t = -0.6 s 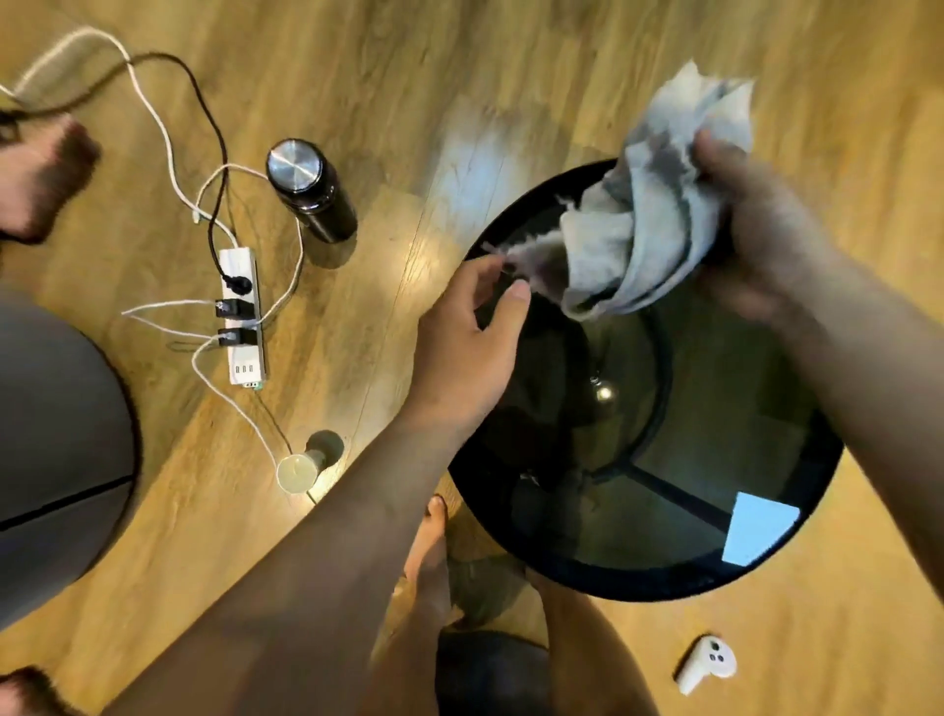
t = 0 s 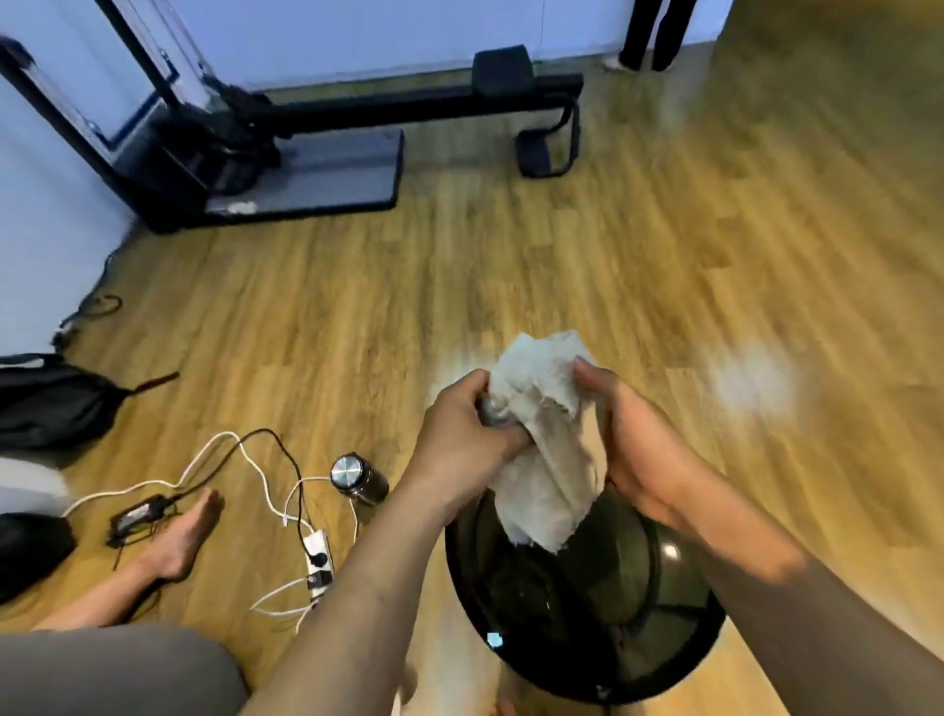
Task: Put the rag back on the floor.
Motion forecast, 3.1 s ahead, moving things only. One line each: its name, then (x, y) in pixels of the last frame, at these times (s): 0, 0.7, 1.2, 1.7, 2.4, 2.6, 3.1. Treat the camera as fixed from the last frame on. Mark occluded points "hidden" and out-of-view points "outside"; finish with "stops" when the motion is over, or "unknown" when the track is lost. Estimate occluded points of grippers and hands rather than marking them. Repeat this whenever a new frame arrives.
light grey rag: (543, 435) outside hidden (753, 206) hidden outside outside

